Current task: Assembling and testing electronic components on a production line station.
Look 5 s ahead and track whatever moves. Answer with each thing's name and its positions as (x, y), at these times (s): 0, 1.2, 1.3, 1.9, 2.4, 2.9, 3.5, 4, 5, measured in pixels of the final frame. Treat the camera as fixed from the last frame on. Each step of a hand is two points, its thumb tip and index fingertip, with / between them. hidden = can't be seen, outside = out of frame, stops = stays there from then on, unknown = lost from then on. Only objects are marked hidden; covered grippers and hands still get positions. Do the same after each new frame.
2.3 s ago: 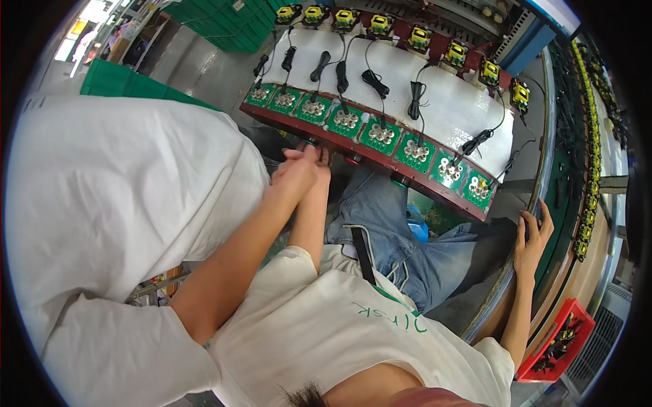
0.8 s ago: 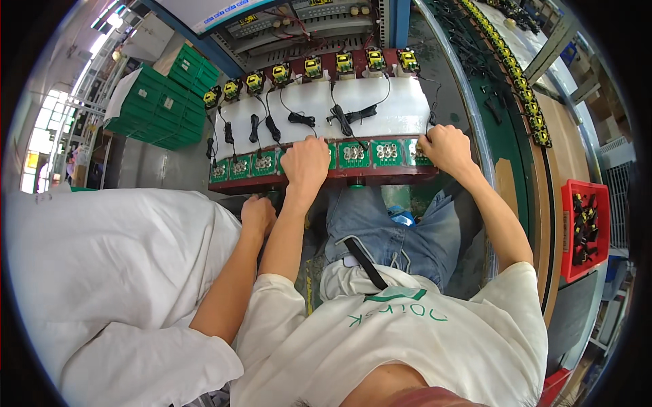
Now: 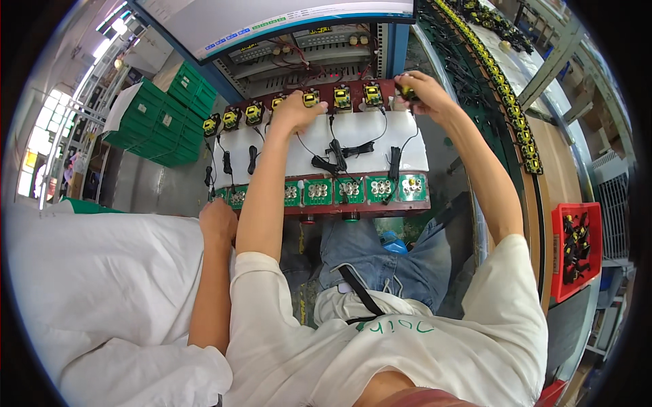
yellow-black circuit board with cable: (311, 100) (488, 170) (504, 194) (536, 285) (532, 283) hidden hidden hidden hidden
yellow-black circuit board with cable: (342, 98) (496, 202) (508, 224) (528, 303) (534, 300) hidden hidden (523, 354) hidden
yellow-black circuit board with cable: (373, 95) (563, 258) (559, 278) (526, 331) (528, 334) (529, 337) (529, 357) (522, 365) hidden
yellow-black circuit board with cable: (407, 92) (577, 291) (567, 304) (531, 341) (528, 351) (526, 355) (525, 372) (520, 376) hidden
yellow-black circuit board with cable: hidden hidden hidden (530, 133) (530, 133) (530, 133) (527, 149) (532, 265) (449, 199)
yellow-black circuit board with cable: hidden hidden hidden (533, 145) (533, 145) (533, 145) (530, 163) (531, 282) (473, 207)
yellow-black circuit board with cable: hidden hidden hidden (537, 159) (537, 159) (537, 159) (532, 179) (535, 300) (520, 215)
yellow-black circuit board with cable: hidden hidden hidden (539, 173) (539, 173) (539, 173) (534, 195) (534, 314) (524, 199)
left hand: (319, 101)/(300, 101) (501, 203)/(513, 157) (513, 231)/(525, 193) (541, 300)/(535, 292) (541, 282)/(544, 272) (543, 226)/(544, 224) (520, 147)/(525, 142) (535, 205)/(537, 202) (475, 208)/(466, 185)
right hand: (390, 78)/(394, 85) (563, 265)/(583, 245) (559, 285)/(577, 271) (533, 333)/(527, 338) (538, 301)/(553, 308) (534, 288)/(546, 278) (534, 322)/(544, 316) (534, 304)/(536, 312) (533, 211)/(528, 196)

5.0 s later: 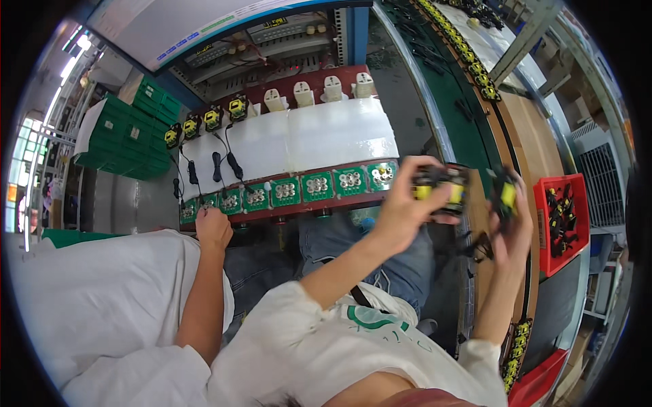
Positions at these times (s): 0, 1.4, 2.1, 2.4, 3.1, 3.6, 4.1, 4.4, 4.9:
yellow-black circuit board with cable: (426, 185) (292, 81) (276, 78) (282, 79) (264, 86) (274, 96) stops
yellow-black circuit board with cable: (452, 192) (312, 88) (298, 86) (305, 89) stops
yellow-black circuit board with cable: (503, 197) (337, 82) stops
yellow-black circuit board with cable: (506, 180) (379, 74) (368, 78) (368, 76) (366, 72) (371, 79) stops
left hand: (455, 194)/(443, 169) (309, 74)/(299, 80) (296, 71)/(287, 78) (297, 70)/(286, 79) (277, 77)/(262, 89) (361, 154)/(348, 162) (345, 160)/(344, 156) (352, 167)/(352, 160) (351, 170)/(351, 163)
right hand: (517, 191)/(510, 176) (368, 61)/(374, 77) (351, 74)/(367, 81) (348, 72)/(365, 80) (348, 68)/(368, 79) (378, 177)/(377, 167) (378, 163)/(373, 157) (397, 166)/(389, 164) (397, 166)/(391, 165)

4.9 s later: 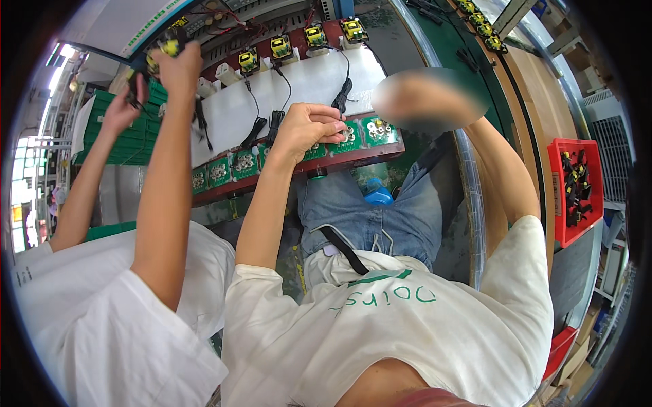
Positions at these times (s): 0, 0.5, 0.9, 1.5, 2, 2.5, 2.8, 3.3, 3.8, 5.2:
left hand: (341, 126)/(340, 119) (340, 122)/(338, 114) (341, 128)/(339, 122) (268, 146)/(260, 144) (247, 161)/(244, 155) (253, 167)/(255, 151) (259, 156)/(258, 141) (271, 147)/(270, 135) (273, 147)/(273, 138) (371, 204)/(377, 205)
right hand: (392, 118)/(384, 118) (393, 119)/(390, 119) (395, 119)/(393, 117) (311, 138)/(307, 134) (310, 134)/(311, 131) (310, 127)/(312, 125) (308, 129)/(310, 127) (303, 131)/(306, 127) (303, 131)/(308, 129) (500, 146)/(496, 149)

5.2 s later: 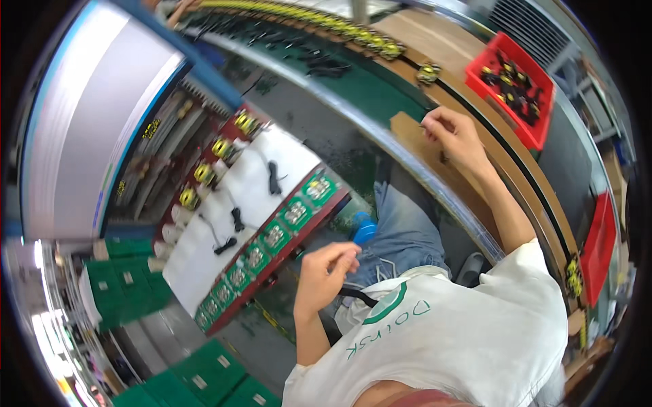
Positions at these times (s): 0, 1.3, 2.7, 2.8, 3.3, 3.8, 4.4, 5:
left hand: (354, 252)/(360, 250) (400, 198)/(402, 194) (315, 264)/(315, 265) stops
right hand: (430, 127)/(429, 132) (516, 137)/(518, 133) (368, 194)/(370, 194) (368, 195)/(370, 194) (372, 199)/(372, 197) (373, 203)/(373, 201) (375, 202)/(374, 199) (380, 207)/(377, 204)

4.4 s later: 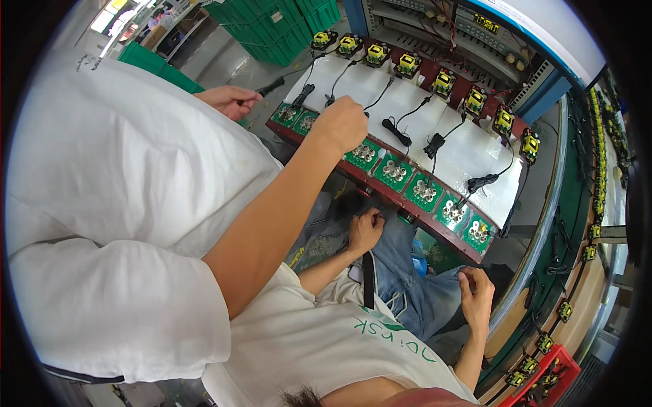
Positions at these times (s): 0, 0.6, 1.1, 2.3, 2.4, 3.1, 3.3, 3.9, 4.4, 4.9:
left hand: (379, 218)/(378, 217) (375, 219)/(375, 218) (366, 221)/(364, 222) (371, 217)/(369, 219) stops
right hand: (462, 277)/(463, 274) (456, 282)/(458, 277) (454, 285)/(456, 279) (450, 287)/(454, 279) (450, 287)/(454, 279) (449, 288)/(453, 280) (450, 289)/(453, 279) (449, 291)/(451, 281) (449, 291)/(452, 280) (444, 294)/(449, 283)

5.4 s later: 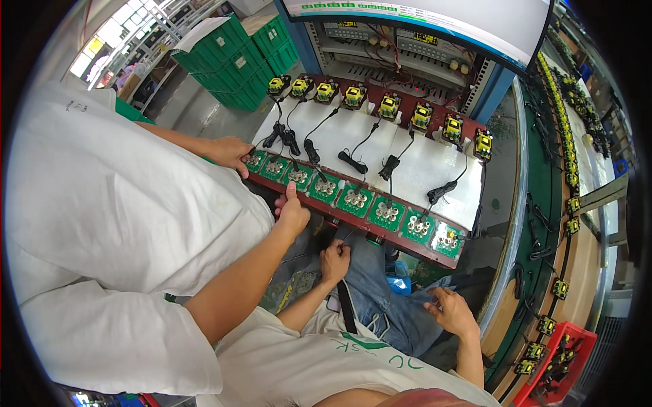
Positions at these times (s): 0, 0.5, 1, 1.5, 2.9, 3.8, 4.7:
yellow-black circuit board with cable: (389, 106) (389, 106) (389, 106) (389, 106) (389, 106) (389, 106) (409, 99)
yellow-black circuit board with cable: (482, 143) (482, 143) (482, 143) (482, 143) (482, 143) (482, 143) (475, 128)
left hand: (346, 248)/(345, 248) (346, 226)/(337, 227) (350, 239)/(337, 247) (346, 265)/(335, 270) (358, 179)/(348, 185) (453, 195)/(427, 193) (416, 99)/(403, 83)
right hand: (429, 307)/(433, 296) (430, 307)/(433, 297) (433, 304)/(435, 294) (434, 303)/(436, 293) (414, 170)/(443, 202) (496, 155)/(504, 176) (453, 116)/(463, 119)

